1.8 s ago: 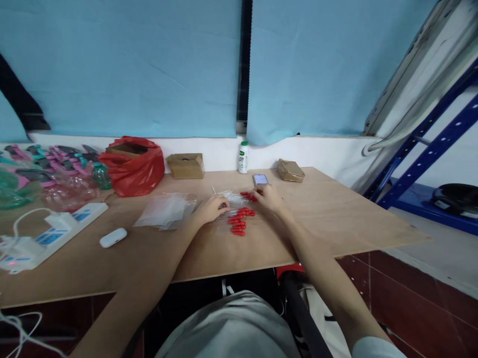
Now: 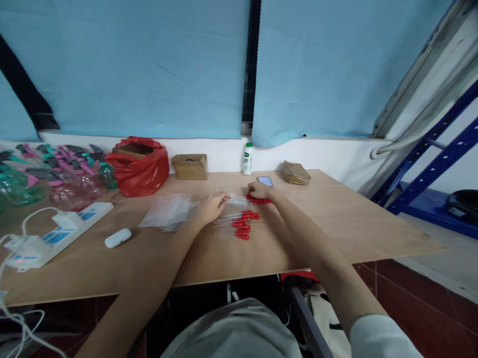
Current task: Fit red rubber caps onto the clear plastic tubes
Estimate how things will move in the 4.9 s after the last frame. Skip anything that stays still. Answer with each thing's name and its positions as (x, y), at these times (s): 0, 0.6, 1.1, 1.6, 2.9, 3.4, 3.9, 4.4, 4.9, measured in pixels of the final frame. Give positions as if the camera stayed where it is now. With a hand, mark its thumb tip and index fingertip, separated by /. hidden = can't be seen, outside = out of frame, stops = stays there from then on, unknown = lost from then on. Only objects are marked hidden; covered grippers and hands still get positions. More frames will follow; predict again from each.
red rubber cap: hidden (249, 188) (251, 186) (241, 191) (239, 197) stops
left hand: (226, 201)/(231, 198) (226, 202)/(230, 199) (226, 201)/(229, 199) (229, 196)/(231, 199) (234, 197)/(238, 201) stops
right hand: (253, 195)/(247, 194) (252, 194)/(247, 192) (251, 192)/(248, 188) (242, 191)/(244, 190) (238, 199)/(239, 199) (238, 200)/(239, 199) (239, 202)/(237, 198) (240, 200)/(239, 199) (241, 201)/(240, 202)

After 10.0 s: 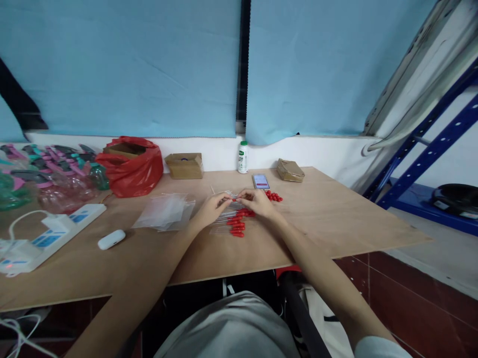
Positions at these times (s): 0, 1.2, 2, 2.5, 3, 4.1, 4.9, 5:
clear plastic tube: hidden hidden (214, 191) (211, 190) (212, 187) (227, 193) stops
left hand: (231, 200)/(234, 201) (224, 207)/(224, 209) (216, 191)/(217, 193) (211, 189)/(213, 193) (211, 189)/(213, 193) (227, 194)/(231, 195) (228, 199)/(232, 197) (228, 199)/(232, 197)
right hand: (239, 200)/(238, 201) (244, 196)/(246, 202) (242, 196)/(238, 189) (240, 198)/(239, 199) (244, 193)/(243, 195) (236, 193)/(237, 194) (236, 197)/(238, 199) (237, 198)/(238, 199)

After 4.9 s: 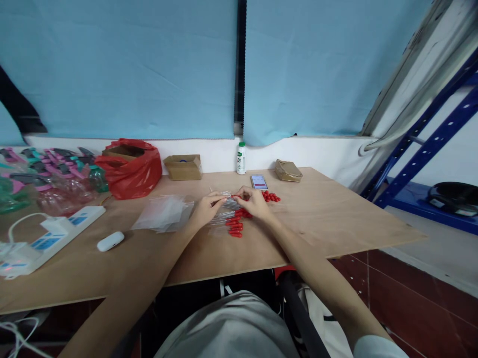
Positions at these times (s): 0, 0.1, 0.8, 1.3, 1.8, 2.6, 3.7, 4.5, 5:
left hand: (225, 200)/(230, 198) (226, 200)/(230, 198) (227, 198)/(228, 201) (227, 199)/(229, 201) (228, 199)/(229, 201) (228, 199)/(229, 202) (206, 182)/(211, 192) stops

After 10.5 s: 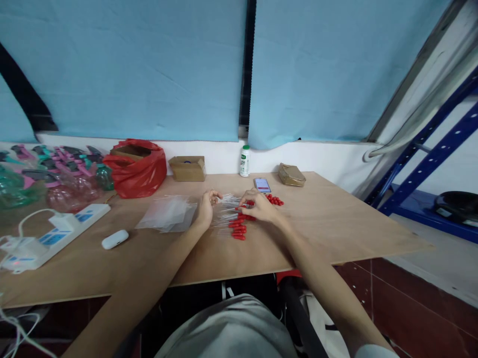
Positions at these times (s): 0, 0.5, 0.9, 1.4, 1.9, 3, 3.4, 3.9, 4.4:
red rubber cap: hidden hidden hidden hidden hidden (268, 192) (255, 185) (242, 199) (243, 196)
left hand: (209, 192)/(220, 199) (227, 202)/(229, 202) (229, 208)/(233, 209) (230, 211)/(230, 211) (224, 207)/(226, 207) (226, 201)/(228, 202) (226, 198)/(229, 203) (233, 202)/(233, 203) (220, 188)/(232, 192)
right hand: (241, 209)/(240, 209) (238, 217)/(239, 216) (248, 195)/(249, 202) (255, 192)/(254, 198) (274, 181)/(270, 183) (265, 192)/(267, 194) (258, 188)/(258, 188) (241, 202)/(236, 200) (241, 197)/(240, 199)

